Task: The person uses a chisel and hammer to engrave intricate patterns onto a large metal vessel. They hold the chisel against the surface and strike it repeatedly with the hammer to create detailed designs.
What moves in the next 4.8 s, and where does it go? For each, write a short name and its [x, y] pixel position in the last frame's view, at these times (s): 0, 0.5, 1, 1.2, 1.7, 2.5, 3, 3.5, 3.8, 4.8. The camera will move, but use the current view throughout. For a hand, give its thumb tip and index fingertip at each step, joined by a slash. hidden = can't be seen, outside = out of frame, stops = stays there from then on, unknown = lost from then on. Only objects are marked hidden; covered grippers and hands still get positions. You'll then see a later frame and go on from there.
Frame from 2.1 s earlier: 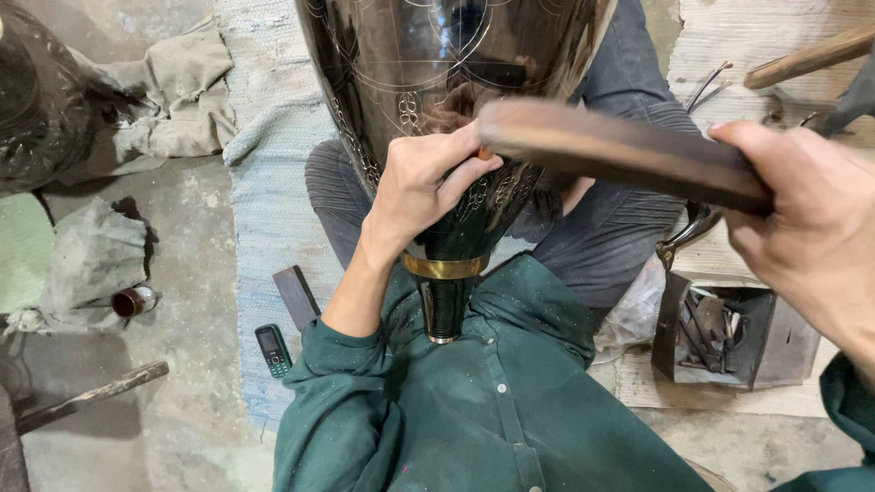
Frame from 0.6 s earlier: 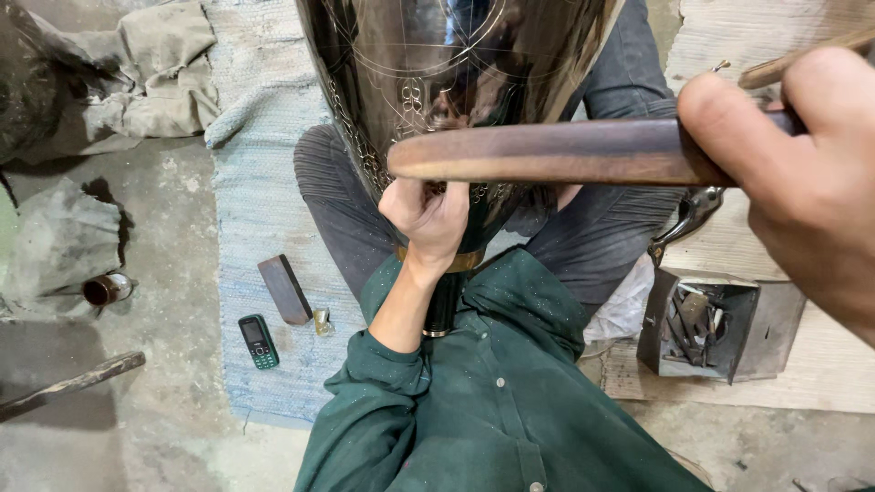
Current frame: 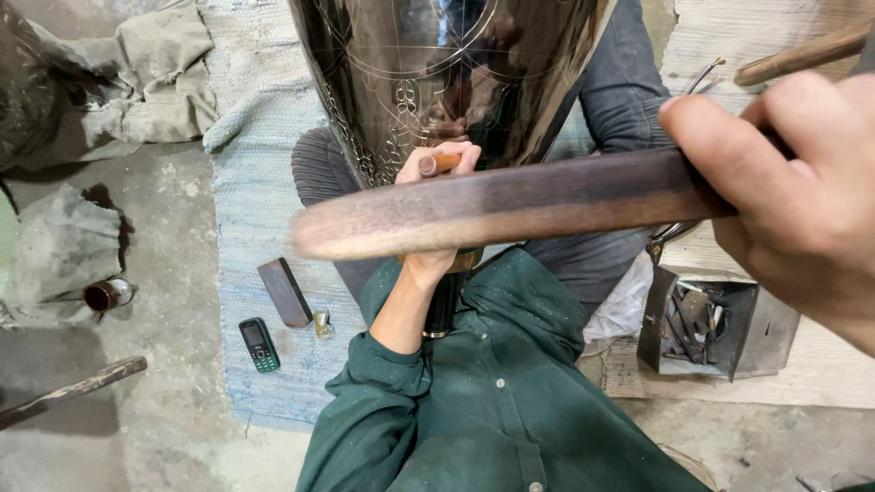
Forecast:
dark wooden striking stick: [526, 201] [611, 103] [592, 136] [586, 141] [585, 143] [653, 163] [652, 198] [685, 170] [667, 146] [609, 166]
orange-handled chisel: [443, 161] [440, 157] hidden hidden hidden [525, 140] [549, 140] [520, 143] [497, 145] [514, 147]
left hand: [475, 157]/[463, 162] [470, 149]/[433, 140] [483, 143]/[474, 141] [481, 146]/[469, 141] [488, 151]/[476, 146] [538, 152]/[535, 121] [543, 165]/[578, 123] [518, 168]/[540, 124] [500, 163]/[504, 131] [462, 155]/[455, 118]
right hand: [731, 167]/[674, 121] [756, 111]/[734, 97] [749, 149]/[723, 107] [759, 164]/[715, 110] [747, 161]/[721, 118] [730, 221]/[739, 172] [653, 252]/[678, 219] [659, 227]/[691, 195] [716, 220]/[728, 164] [712, 205]/[719, 151]

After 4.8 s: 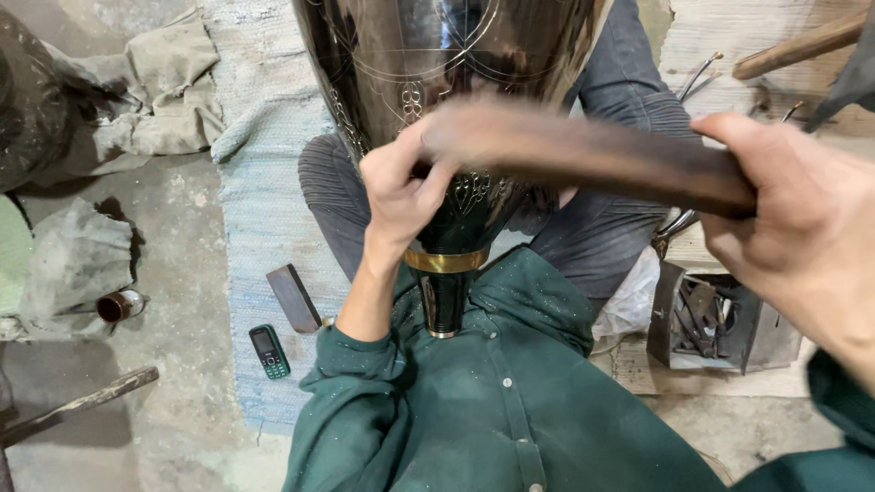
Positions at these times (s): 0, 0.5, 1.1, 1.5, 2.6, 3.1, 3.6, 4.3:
dark wooden striking stick: [602, 153] [672, 148] [625, 218] [652, 216] [631, 160] [535, 150] [527, 152] [628, 177]
orange-handled chisel: [505, 138] [514, 138] [539, 155] [545, 170] [503, 145] hidden hidden [505, 145]
left hand: [455, 150]/[446, 112] [514, 163]/[533, 122] [527, 176]/[568, 138] [529, 188]/[572, 159] [500, 162]/[520, 121] [440, 156]/[435, 156] [447, 161]/[430, 150] [504, 165]/[526, 119]
right hand: [707, 188]/[710, 132] [652, 209]/[679, 189] [621, 249]/[648, 233] [620, 243]/[648, 228] [701, 199]/[709, 159] [705, 166]/[666, 98] [704, 149]/[668, 98] [694, 219]/[701, 183]

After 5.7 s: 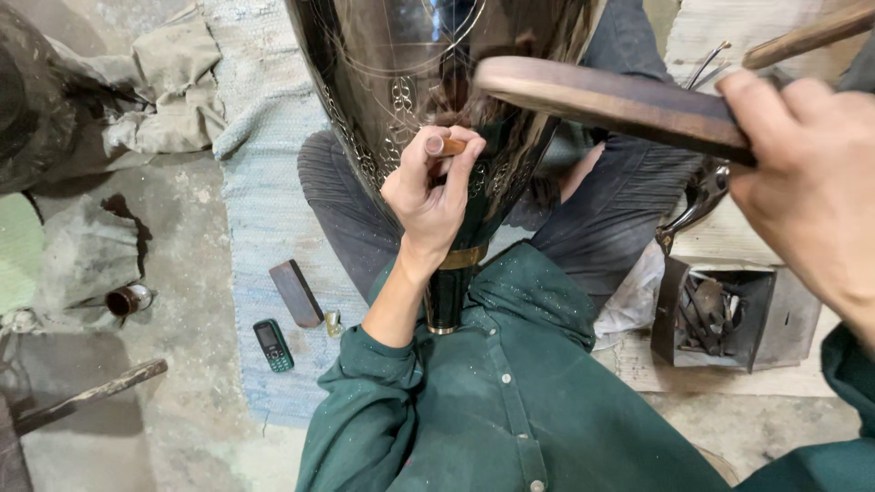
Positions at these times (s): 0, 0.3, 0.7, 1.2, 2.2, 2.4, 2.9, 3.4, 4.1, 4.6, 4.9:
dark wooden striking stick: [622, 108] [589, 153] [632, 124] [608, 131] [619, 89] [593, 117] [525, 172] [559, 180] [550, 188] [571, 183] [569, 183]
orange-handled chisel: [448, 146] [462, 142] [485, 135] [474, 134] [453, 131] [451, 138] [446, 154] [442, 168] [446, 171] [457, 170] [432, 167]
left hand: [471, 141]/[447, 131] [465, 151]/[451, 149] [502, 138]/[494, 120] [488, 140]/[477, 125] [467, 135]/[457, 117] [467, 140]/[458, 130] [457, 164]/[444, 146] [476, 160]/[463, 151] [476, 159]/[466, 152] [485, 163]/[468, 153] [459, 159]/[435, 153]
right hand: [746, 158]/[730, 83] [760, 158]/[723, 100] [753, 148]/[741, 110] [738, 163]/[728, 105] [709, 153]/[712, 90] [755, 139]/[723, 86] [734, 135]/[672, 96] [681, 160]/[646, 123] [706, 167]/[663, 124] [698, 156]/[656, 120] [728, 174]/[695, 139]

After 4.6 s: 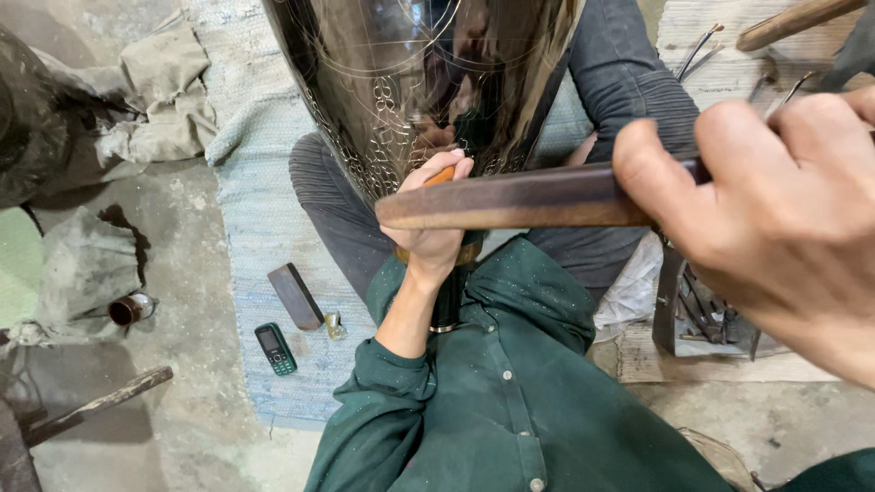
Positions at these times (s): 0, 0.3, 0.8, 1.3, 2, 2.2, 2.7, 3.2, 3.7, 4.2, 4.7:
dark wooden striking stick: [540, 197] [546, 191] [564, 214] [535, 276] [535, 276] [535, 276] [535, 276] [535, 276] [535, 276] [561, 274] [577, 170]
orange-handled chisel: [439, 178] [415, 176] [296, 190] [299, 134] [298, 118] [299, 120] [304, 117] [310, 127] [315, 136] [344, 137] [448, 103]
left hand: [467, 170]/[449, 160] [442, 166]/[416, 161] [303, 178]/[302, 177] [309, 130]/[309, 111] [302, 120]/[319, 117] [304, 116]/[319, 116] [303, 115]/[317, 108] [299, 120]/[327, 95] [321, 136]/[324, 126] [372, 149]/[347, 113] [463, 123]/[454, 69]
right hand: [675, 162]/[629, 127] [711, 176]/[675, 141] [552, 238]/[584, 209] [576, 122]/[575, 107] [589, 82]/[540, 71] [583, 103]/[541, 91] [576, 132]/[534, 123] [564, 127]/[548, 111] [537, 183]/[555, 156] [528, 235]/[552, 207] [578, 224]/[598, 197]

